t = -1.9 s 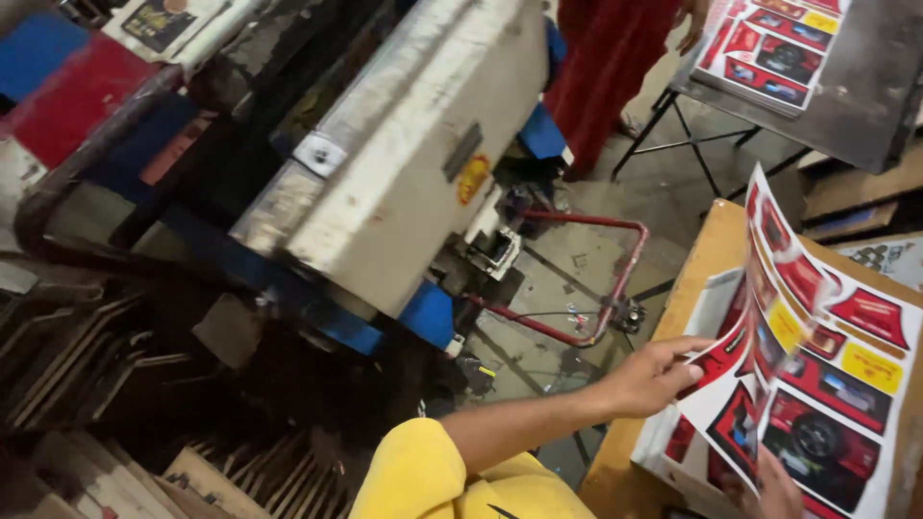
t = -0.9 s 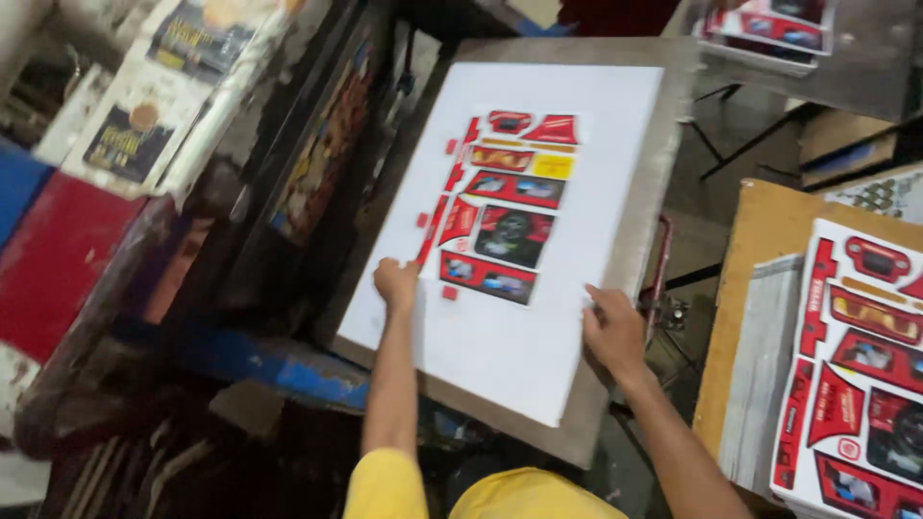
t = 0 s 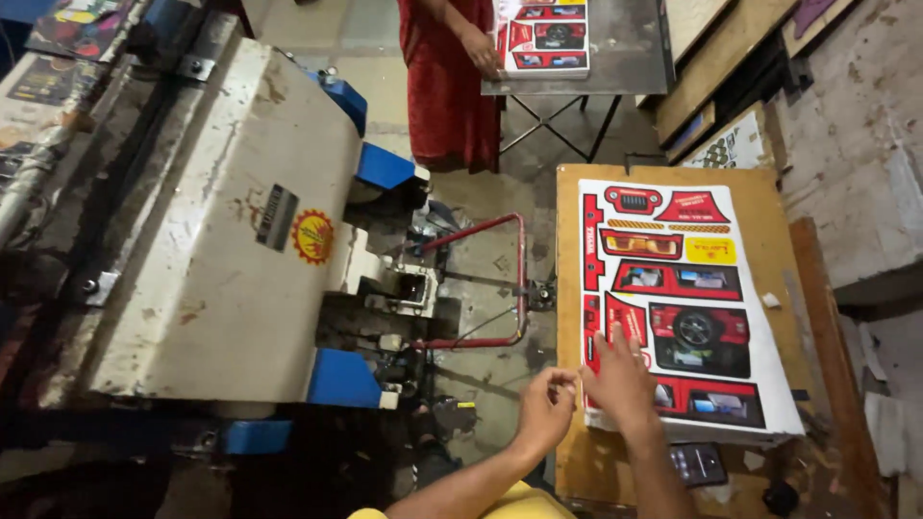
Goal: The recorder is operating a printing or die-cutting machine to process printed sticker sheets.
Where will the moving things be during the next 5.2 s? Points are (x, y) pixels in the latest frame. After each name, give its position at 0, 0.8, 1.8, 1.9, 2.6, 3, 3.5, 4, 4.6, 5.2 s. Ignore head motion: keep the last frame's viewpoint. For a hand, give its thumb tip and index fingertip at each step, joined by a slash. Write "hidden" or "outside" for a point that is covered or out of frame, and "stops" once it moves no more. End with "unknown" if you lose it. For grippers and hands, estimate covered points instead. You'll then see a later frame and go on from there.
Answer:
red car sticker sheet: (675, 300) (514, 262) (522, 18) stops
red car sticker sheet: hidden (687, 297) (687, 297) (687, 297) (687, 297) (633, 281) (393, 209) (351, 241) hidden hidden
red car sticker sheet: hidden hidden hidden hidden hidden (703, 285) (703, 285) (703, 285) (703, 285) (676, 293)
left hand: (573, 384)/(574, 379) (432, 333)/(443, 333) (302, 358)/(304, 324) (271, 444)/(305, 375) (595, 391)/(601, 406) (560, 343)/(570, 342) (324, 307)/(333, 316) (276, 319)/(268, 329) (533, 393)/(537, 394) (621, 369)/(628, 372)
right hand: (586, 370)/(606, 331) (581, 329)/(569, 314) (476, 357)/(467, 336) (515, 367)/(506, 344) (610, 380)/(625, 352) (694, 374)/(710, 363) (443, 290)/(442, 262) (394, 296)/(395, 269) (603, 372)/(628, 328) (657, 365)/(663, 349)

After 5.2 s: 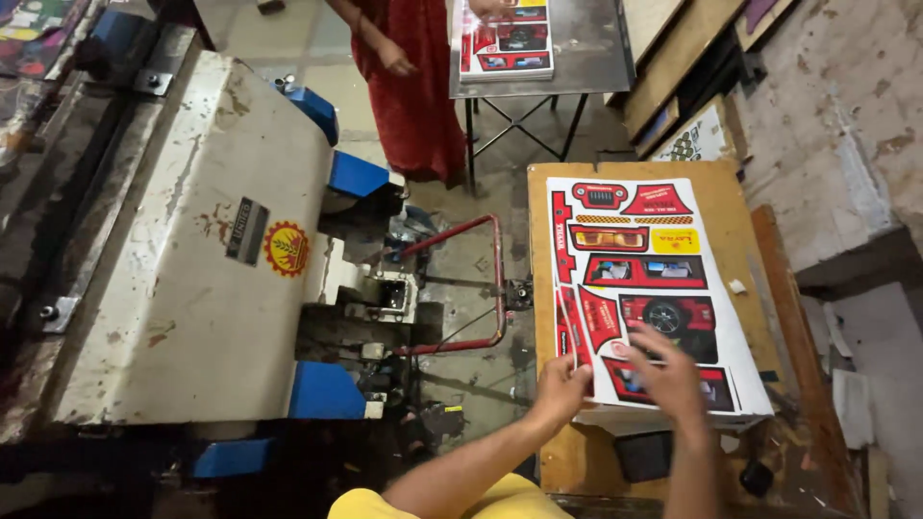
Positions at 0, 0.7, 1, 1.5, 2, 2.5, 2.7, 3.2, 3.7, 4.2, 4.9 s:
red car sticker sheet: (646, 288) (427, 201) (368, 238) (502, 50) stops
red car sticker sheet: hidden (655, 284) (655, 284) (655, 284) (655, 284) (642, 286) (625, 288) (394, 206) (350, 241) hidden hidden
red car sticker sheet: hidden hidden hidden hidden hidden hidden (679, 292) (679, 292) (679, 292) (679, 292) (643, 287)
left hand: (588, 362)/(596, 365) (320, 310)/(331, 321) (262, 303)/(265, 306) (216, 328)/(222, 328) (543, 407)/(548, 407) (584, 362)/(592, 353) (557, 343)/(569, 326) (314, 311)/(324, 323) (269, 310)/(265, 322) (392, 374)/(400, 372) (580, 363)/(589, 366)
right hand: (624, 358)/(631, 342) (453, 294)/(456, 266) (368, 301)/(377, 273) (470, 312)/(470, 289) (577, 372)/(592, 339) (659, 374)/(682, 351) (676, 387)/(688, 376) (435, 297)/(438, 271) (372, 310)/(367, 285) (562, 363)/(593, 323) (610, 356)/(618, 338)

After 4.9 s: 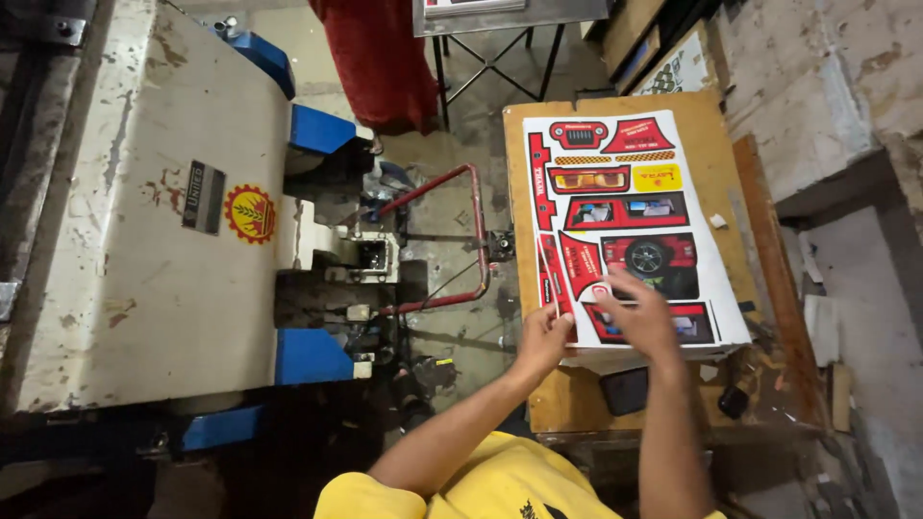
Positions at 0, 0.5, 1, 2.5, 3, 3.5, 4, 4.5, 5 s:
red car sticker sheet: (623, 231) (517, 207) (342, 202) hidden hidden outside stops
red car sticker sheet: hidden (644, 224) (644, 224) (623, 238) (513, 226) (342, 208) outside stops
left hand: (568, 312)/(576, 315) (434, 294)/(445, 283) (238, 285)/(245, 290) (573, 319)/(582, 319) (430, 313)/(439, 307) (239, 289)/(246, 294) (186, 322)/(188, 319) (523, 371)/(528, 370) (568, 318)/(576, 310)
right hand: (598, 303)/(604, 284) (581, 291)/(565, 274) (348, 268)/(356, 238) (629, 316)/(650, 284) (556, 298)/(551, 275) (350, 273)/(356, 246) (439, 276)/(436, 252) (555, 327)/(574, 289) (613, 305)/(622, 288)

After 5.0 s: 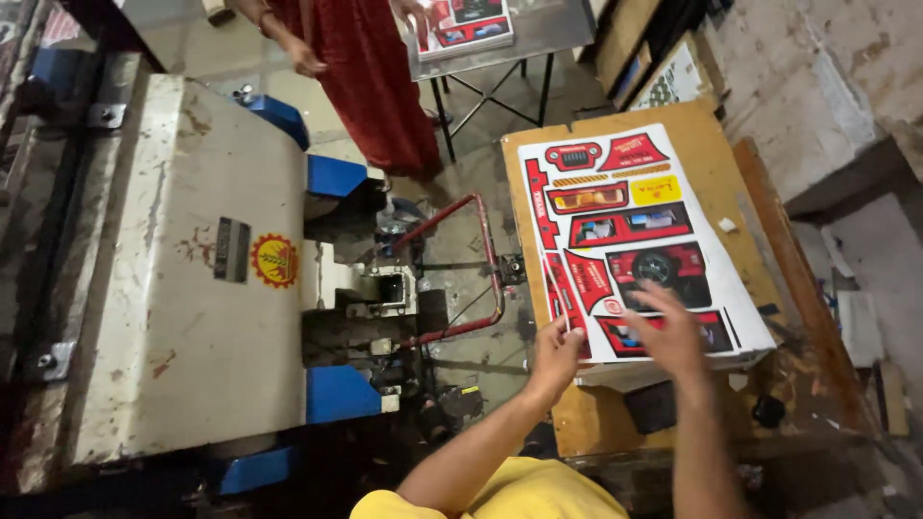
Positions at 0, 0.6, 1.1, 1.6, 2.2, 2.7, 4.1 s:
red car sticker sheet: (635, 245) (436, 210) (341, 246) (470, 22) stops
red car sticker sheet: hidden (658, 249) (658, 249) (658, 249) (658, 262) (628, 252) (471, 11)
left hand: (580, 328)/(588, 320) (346, 321)/(359, 325) (261, 318)/(264, 323) (283, 365)/(288, 353) (584, 359)/(594, 361) (562, 311)/(563, 286) (293, 361)/(309, 360)
right hand: (625, 313)/(633, 296) (499, 294)/(496, 265) (359, 303)/(361, 278) (552, 307)/(566, 271) (592, 324)/(597, 320) (694, 341)/(699, 327) (555, 306)/(567, 274)

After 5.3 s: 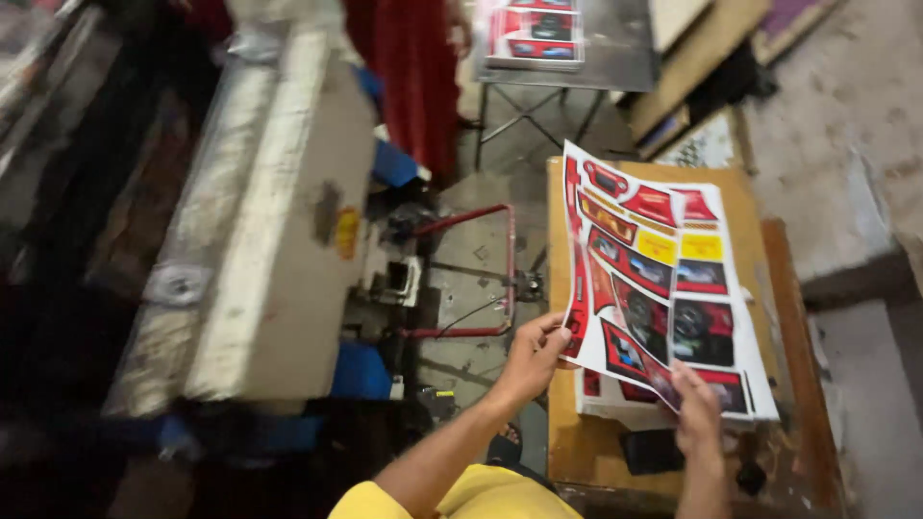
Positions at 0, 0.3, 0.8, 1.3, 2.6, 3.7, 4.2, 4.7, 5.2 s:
red car sticker sheet: (623, 274) (494, 191) (391, 218) (538, 18) stops
red car sticker sheet: (710, 303) (710, 303) (710, 303) (710, 303) (562, 251) (548, 24) stops
red car sticker sheet: hidden hidden hidden hidden (670, 298) (670, 298) (670, 298) (650, 287) (424, 218)
left hand: (565, 331)/(578, 322) (378, 284)/(390, 291) (277, 277)/(273, 286) (375, 347)/(385, 343) (488, 313)/(497, 312) (279, 322)/(295, 327) (585, 414)/(590, 416) (595, 339)/(603, 335) (369, 304)/(378, 300)
right hand: (673, 371)/(674, 358) (515, 288)/(515, 264) (380, 275)/(384, 247) (576, 332)/(603, 303) (613, 339)/(600, 327) (538, 313)/(551, 283) (592, 362)/(601, 341) (688, 365)/(716, 351) (522, 305)/(522, 275)

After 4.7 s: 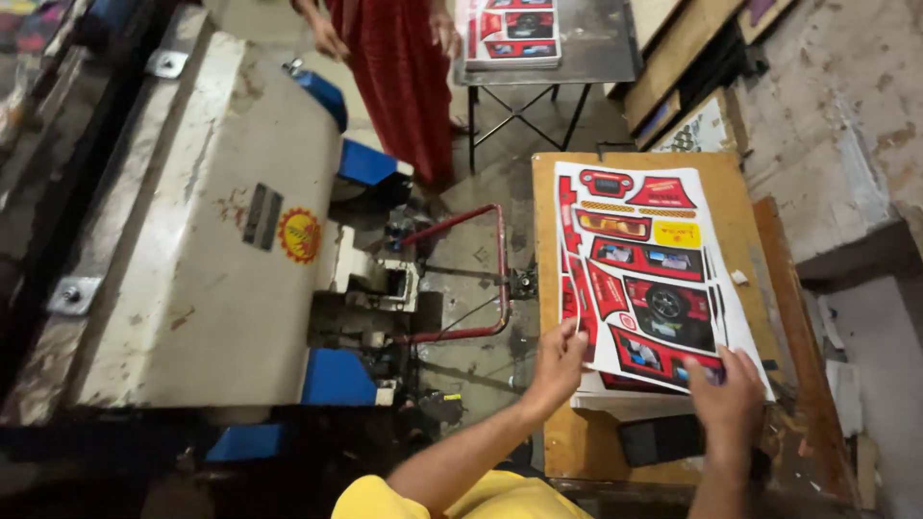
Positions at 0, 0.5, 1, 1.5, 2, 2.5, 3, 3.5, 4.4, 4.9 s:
red car sticker sheet: (642, 281) (435, 215) (347, 231) (535, 22) stops
red car sticker sheet: hidden (665, 287) (665, 287) (665, 287) (665, 287) (635, 281) (384, 196) (354, 221) hidden hidden
red car sticker sheet: hidden hidden hidden hidden hidden (693, 289) (693, 289) (693, 289) (693, 289) (650, 283)
left hand: (583, 335)/(592, 331) (353, 307)/(363, 303) (273, 297)/(271, 302) (326, 341)/(339, 345) (570, 379)/(580, 386) (564, 316)/(576, 308) (326, 301)/(339, 309) (280, 283)/(276, 292) (575, 390)/(580, 393) (600, 324)/(607, 312)
right hand: (686, 360)/(714, 344) (509, 304)/(509, 274) (376, 289)/(376, 261) (567, 332)/(588, 302) (582, 350)/(601, 321) (676, 381)/(693, 371) (459, 288)/(455, 265) (381, 277)/(382, 256) (596, 352)/(609, 325) (699, 372)/(725, 360)

